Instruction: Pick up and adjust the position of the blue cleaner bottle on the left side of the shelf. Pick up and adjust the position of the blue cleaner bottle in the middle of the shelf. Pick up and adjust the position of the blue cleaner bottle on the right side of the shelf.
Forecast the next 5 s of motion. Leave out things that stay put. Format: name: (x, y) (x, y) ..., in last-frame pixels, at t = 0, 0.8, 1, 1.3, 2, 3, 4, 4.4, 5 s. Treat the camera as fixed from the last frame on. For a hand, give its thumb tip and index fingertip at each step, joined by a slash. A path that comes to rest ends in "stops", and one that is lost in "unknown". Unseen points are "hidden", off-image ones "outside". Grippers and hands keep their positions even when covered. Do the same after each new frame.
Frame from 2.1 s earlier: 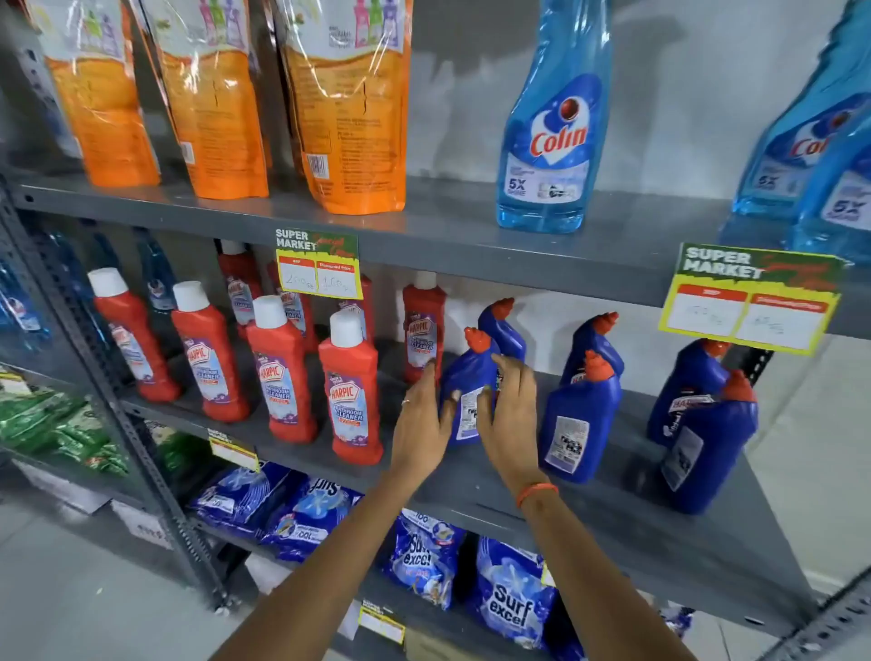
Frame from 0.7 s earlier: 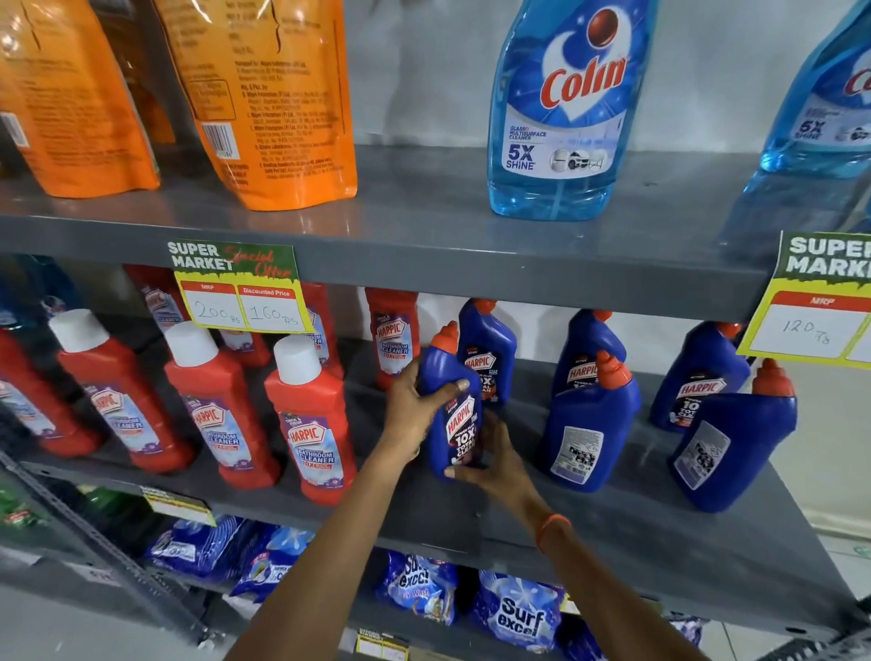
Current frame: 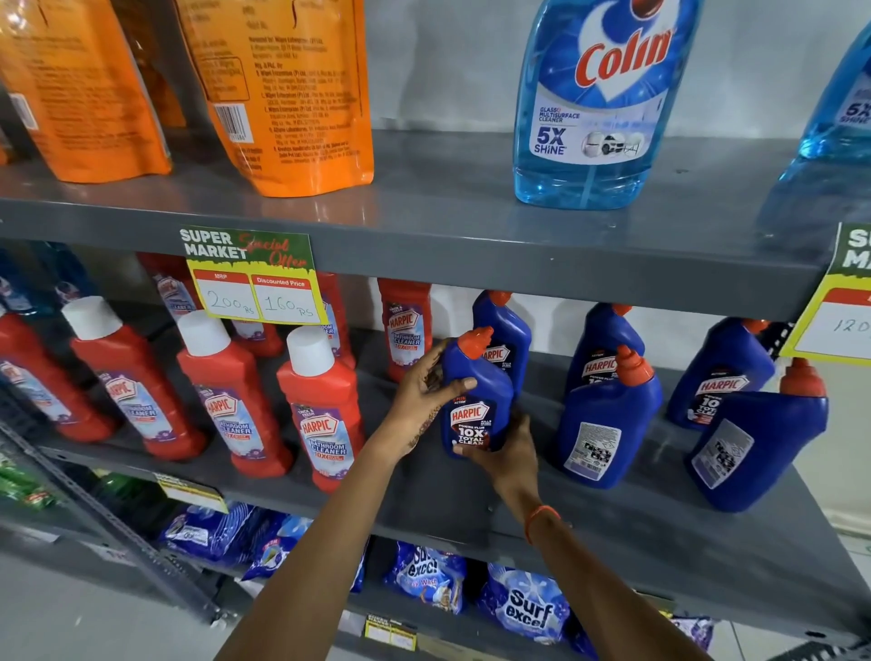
blue Harpic cleaner bottle: (607, 421) (607, 421) (607, 421) (606, 421) (632, 409) (608, 413) (617, 412) stops
blue Harpic cleaner bottle: (755, 440) (755, 440) (755, 440) (755, 440) (755, 440) (755, 440) (774, 439) (799, 424) (784, 446)
left hand: (472, 386)/(461, 346) (503, 393)/(443, 327) (558, 395)/(510, 329) (603, 427)/(590, 373) (645, 398)/(620, 393) (606, 416)/(594, 390) (742, 432)/(743, 393) (798, 423)/(777, 389) (787, 424)/(779, 391)
right hand: (455, 451)/(498, 417) (460, 452)/(501, 411) (545, 450)/(568, 419) (589, 474)/(617, 451) (598, 481)/(647, 422) (609, 472)/(617, 429) (756, 480)/(771, 459) (763, 481)/(827, 437) (774, 492)/(788, 445)

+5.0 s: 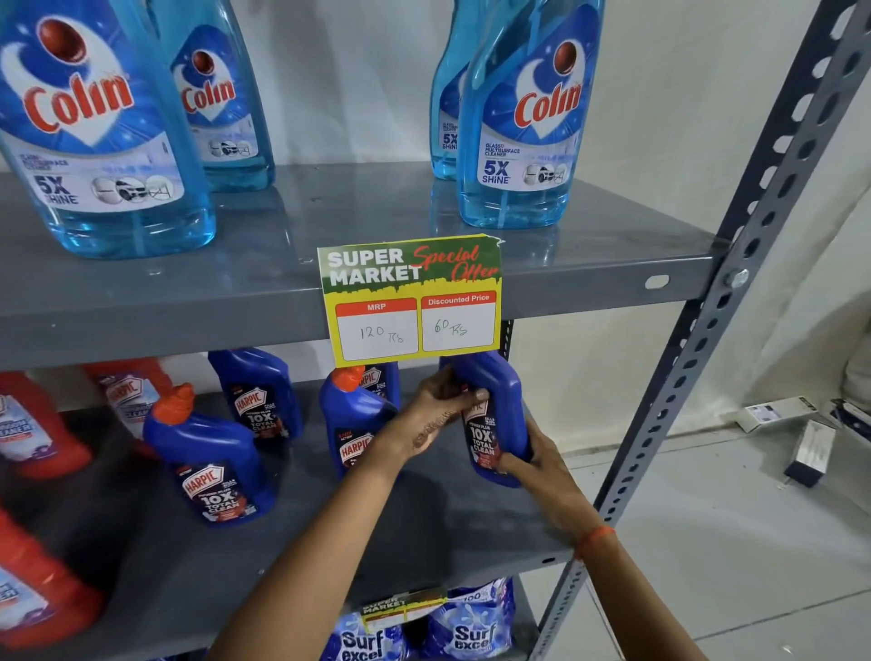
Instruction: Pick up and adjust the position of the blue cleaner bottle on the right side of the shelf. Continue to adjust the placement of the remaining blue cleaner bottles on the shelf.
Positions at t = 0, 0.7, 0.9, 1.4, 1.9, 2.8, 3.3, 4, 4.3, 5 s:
blue Harpic cleaner bottle: (208, 462) (208, 462) (208, 462) (208, 462) (208, 462) (208, 462) (208, 462) (208, 462) (215, 456) (254, 500)
blue Harpic cleaner bottle: (357, 423) (357, 423) (357, 423) (357, 423) (357, 423) (370, 420) (390, 477) (367, 505) (378, 503) (378, 503)
blue Harpic cleaner bottle: (493, 414) (482, 410) (482, 409) (510, 456) (515, 464) (517, 474) stops
left hand: (487, 397)/(482, 369) (473, 430)/(456, 411) (470, 450)/(459, 429) (499, 516)/(476, 487) (510, 535)/(478, 494) (359, 473)/(345, 451) (370, 543)/(357, 513) (308, 514)/(245, 466) (179, 512)/(142, 474) (206, 571)/(204, 545)
right hand: (491, 457)/(496, 413) (496, 451)/(490, 421) (497, 450)/(492, 426) (536, 506)/(522, 477) (543, 520)/(541, 491) (389, 478)/(391, 447) (407, 554)/(410, 507) (354, 512)/(351, 465) (231, 509)/(236, 457) (247, 581)/(274, 533)

